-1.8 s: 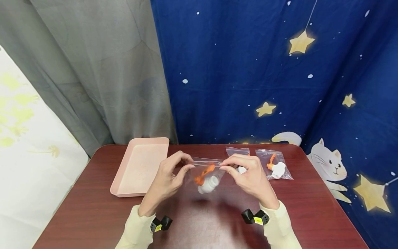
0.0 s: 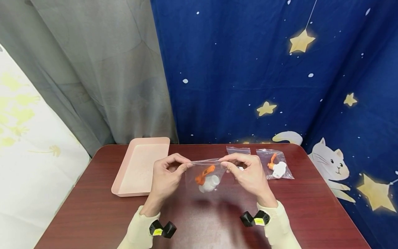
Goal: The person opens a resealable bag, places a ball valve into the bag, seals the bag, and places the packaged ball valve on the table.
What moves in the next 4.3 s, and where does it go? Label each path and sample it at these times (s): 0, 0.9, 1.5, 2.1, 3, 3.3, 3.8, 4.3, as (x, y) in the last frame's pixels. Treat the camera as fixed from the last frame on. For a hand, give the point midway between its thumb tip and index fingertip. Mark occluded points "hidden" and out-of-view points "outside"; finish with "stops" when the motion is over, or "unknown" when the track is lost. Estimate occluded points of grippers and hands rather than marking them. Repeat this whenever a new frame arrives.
clear resealable bag containing a white ball valve with orange handle: (206, 177) (203, 189) (204, 189) (204, 189) (202, 188) (202, 187) (201, 188) (206, 186)
left hand: (188, 165) (197, 172) (200, 174) (199, 174) (198, 174) (197, 173) (197, 173) (200, 174)
right hand: (218, 164) (200, 175) stops

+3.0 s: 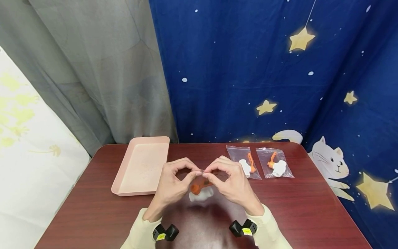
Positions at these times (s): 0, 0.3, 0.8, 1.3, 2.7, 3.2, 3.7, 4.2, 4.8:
left hand: (197, 173) (197, 173) (196, 173) (200, 174) (192, 169) (188, 167) (185, 165) (188, 165) (201, 173)
right hand: (200, 176) (200, 175) (200, 175) (202, 174) (205, 173) (210, 172) (214, 174) (216, 173) (201, 178)

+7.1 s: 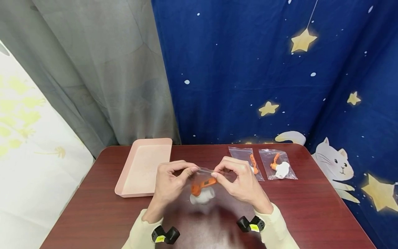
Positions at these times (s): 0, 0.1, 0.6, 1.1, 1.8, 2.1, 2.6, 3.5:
clear resealable bag containing a white ball valve with orange handle: (203, 187) (202, 187) (199, 184) (196, 181) (198, 183) (204, 180) (216, 169) (215, 166)
left hand: (195, 169) (194, 168) (188, 165) (184, 163) (190, 166) (191, 164) (199, 175) (200, 174)
right hand: (209, 176) (210, 176) (210, 174) (211, 173) (202, 176) (206, 172) (219, 159) (214, 153)

